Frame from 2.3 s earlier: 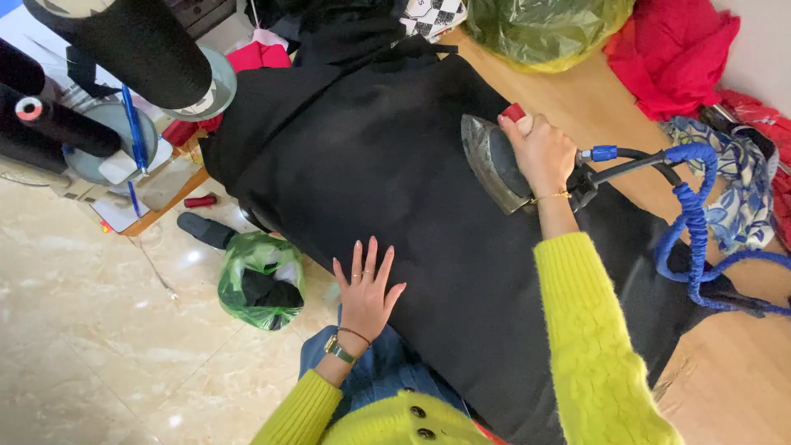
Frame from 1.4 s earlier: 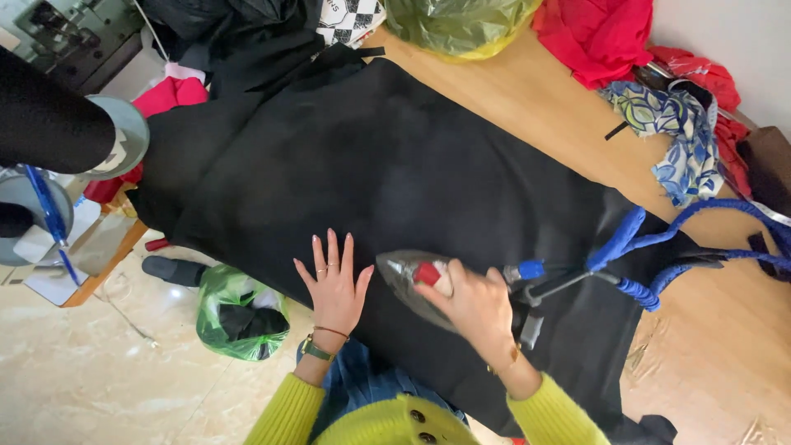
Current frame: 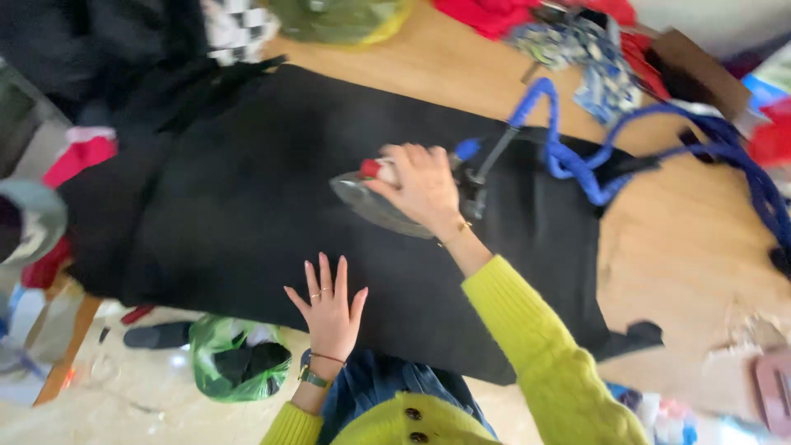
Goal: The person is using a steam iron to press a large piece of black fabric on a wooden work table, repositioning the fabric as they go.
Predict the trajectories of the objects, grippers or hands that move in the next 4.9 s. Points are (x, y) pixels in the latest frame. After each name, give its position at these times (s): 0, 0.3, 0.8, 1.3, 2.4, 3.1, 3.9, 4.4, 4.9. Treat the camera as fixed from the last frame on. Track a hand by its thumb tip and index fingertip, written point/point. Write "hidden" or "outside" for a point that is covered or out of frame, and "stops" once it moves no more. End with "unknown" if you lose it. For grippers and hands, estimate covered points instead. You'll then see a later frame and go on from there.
steam iron with red handle: (398, 198) (413, 197) (413, 197) (413, 197) (413, 197) (393, 189) (409, 155) (410, 242) (405, 194)
pink iron rest pad: (775, 389) (775, 389) (775, 389) outside (679, 272) (678, 250) stops
left hand: (367, 289)/(344, 259) (452, 341)/(454, 301) (492, 345)/(496, 306) (504, 333)/(509, 295) (427, 319)/(418, 285) (408, 306)/(393, 272) (412, 305)/(398, 271) (336, 325)/(319, 315) (309, 318)/(328, 310)
right hand: (366, 183)/(385, 153) (499, 246)/(517, 232) outside (780, 435)/outside (693, 262)/(707, 246) (367, 170)/(401, 162) (382, 126)/(415, 118) (386, 232)/(419, 221) (375, 170)/(407, 154)

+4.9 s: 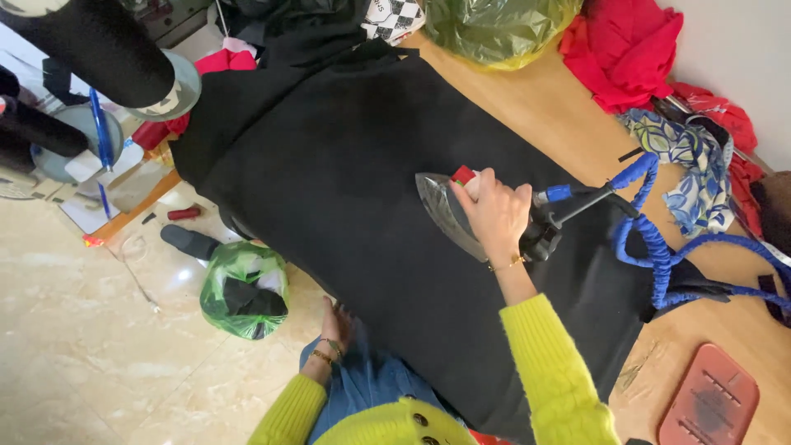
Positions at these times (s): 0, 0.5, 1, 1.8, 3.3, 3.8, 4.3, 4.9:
steam iron with red handle: (473, 215) (446, 270) (477, 320) outside (728, 423) stops
large black fabric piece: (395, 216) (395, 216) (395, 216) (395, 216) (428, 233) (476, 251) (525, 270) (527, 288)
left hand: (324, 289)/(342, 292) (327, 298)/(341, 302) (330, 318)/(331, 327) (340, 306)/(344, 305) (259, 217)/(231, 202) (350, 263)/(343, 234) (391, 284)/(392, 265) (441, 151)/(448, 131)
right hand: (451, 185)/(486, 184) (424, 252)/(459, 246) (462, 311)/(470, 312) (721, 420)/(752, 434) (590, 392)/(582, 398) unknown

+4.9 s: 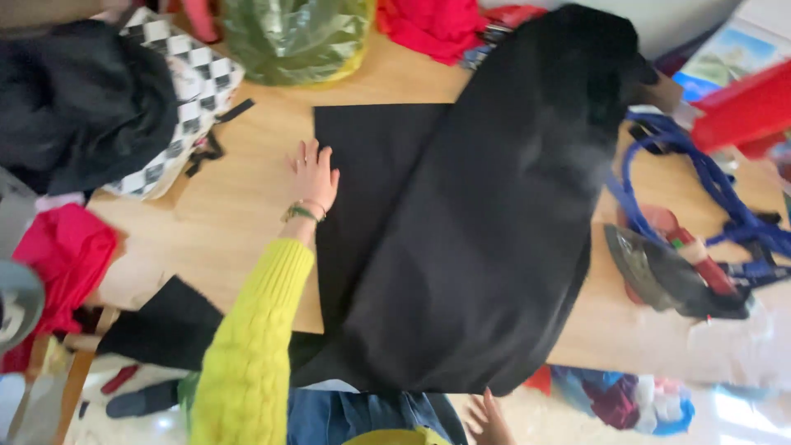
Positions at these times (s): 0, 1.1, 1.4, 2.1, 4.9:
large black fabric piece: (476, 235) (478, 237) (433, 228) (415, 225) (405, 164)
left hand: (335, 171)/(330, 151) (343, 152)/(334, 165) (213, 147)/(207, 153) (217, 165)/(209, 150) (194, 195)/(185, 180)
right hand: (500, 400)/(495, 386) (552, 430)/(539, 416) (467, 435)/(467, 433) (483, 367)/(497, 360) (715, 242)/(721, 235)

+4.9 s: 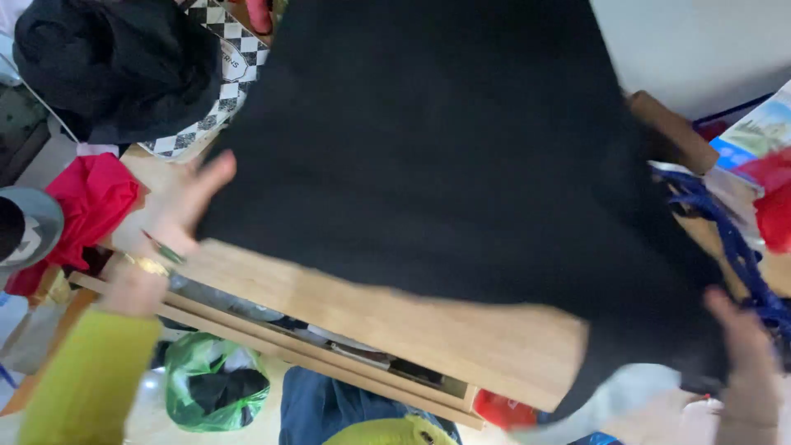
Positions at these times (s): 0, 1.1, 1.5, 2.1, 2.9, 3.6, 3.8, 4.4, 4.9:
steam iron with red handle: (684, 318) (684, 318) (684, 318) hidden hidden (694, 347) (716, 360) (590, 327) (395, 297)
large black fabric piece: (426, 167) (458, 246) (454, 220) (432, 213) stops
left hand: (230, 161)/(225, 147) (355, 211)/(356, 188) (372, 163)/(366, 140) (394, 200)/(382, 173) (364, 268)/(347, 239) (485, 394)/(490, 362) (475, 398)/(488, 370) (462, 391)/(471, 358) (408, 386)/(414, 351)
right hand: (732, 311)/(740, 306) (549, 351)/(570, 334) (515, 260)/(534, 240) (530, 230)/(549, 213) (644, 302)/(691, 286) (685, 326)/(701, 324) (711, 336)/(729, 343) (611, 309)/(633, 281) (443, 292)/(462, 263)

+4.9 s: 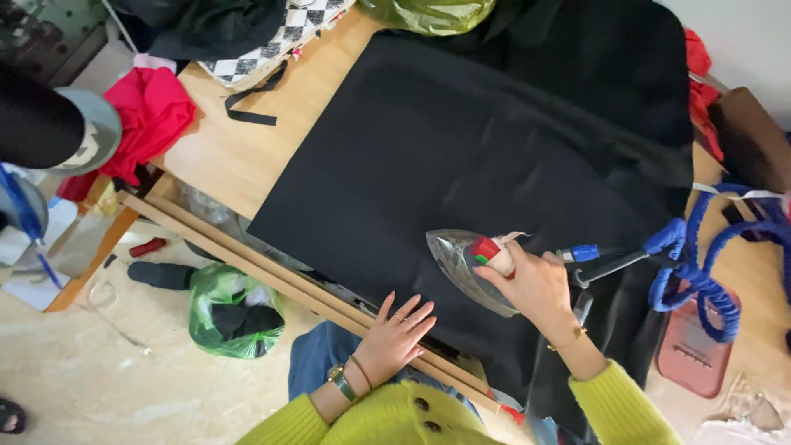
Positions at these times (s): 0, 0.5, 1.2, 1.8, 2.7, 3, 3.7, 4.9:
steam iron with red handle: (492, 272) (503, 211) (464, 265) (483, 215) (470, 224) (453, 267) (512, 153) (503, 249)
left hand: (424, 350)/(437, 319) (414, 355)/(427, 329) (405, 352)/(417, 335) (398, 340)/(414, 315) (400, 329)/(407, 313) (401, 328)/(411, 313) (401, 340)/(410, 319) (432, 335)/(443, 319)
right hand: (480, 268)/(505, 243) (497, 185)/(533, 179) (463, 249)/(495, 238) (481, 193)/(516, 188) (468, 201)/(501, 195) (447, 258)/(476, 249) (508, 113)/(538, 114) (472, 245)/(505, 231)

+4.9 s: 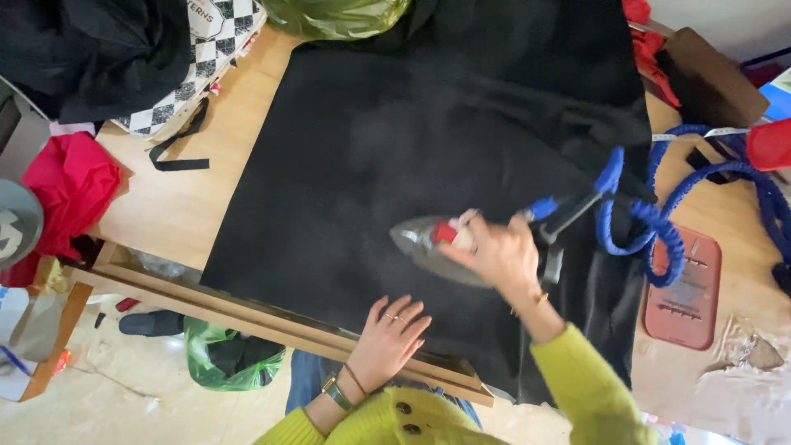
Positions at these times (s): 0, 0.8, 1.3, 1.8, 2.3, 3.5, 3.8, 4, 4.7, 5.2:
steam iron with red handle: (460, 250) (467, 183) (410, 276) (383, 166) (368, 217) (330, 254) (326, 241) (332, 198) (336, 245) (355, 153)
left hand: (421, 339)/(428, 322) (407, 347)/(411, 321) (364, 335)/(363, 311) (358, 334)/(358, 314) (304, 291)/(302, 281) (279, 279)/(295, 272) (290, 283)/(302, 277) (287, 286)/(300, 278) (292, 281)/(300, 280) (286, 298)/(302, 286)
right hand: (440, 243)/(471, 223) (453, 162)/(480, 142) (394, 275)/(423, 256) (357, 140)/(386, 125) (345, 204)/(370, 175) (311, 249)/(335, 217) (304, 235)/(329, 204) (305, 186)/(331, 157) (317, 240)/(341, 211) (326, 127)/(355, 110)

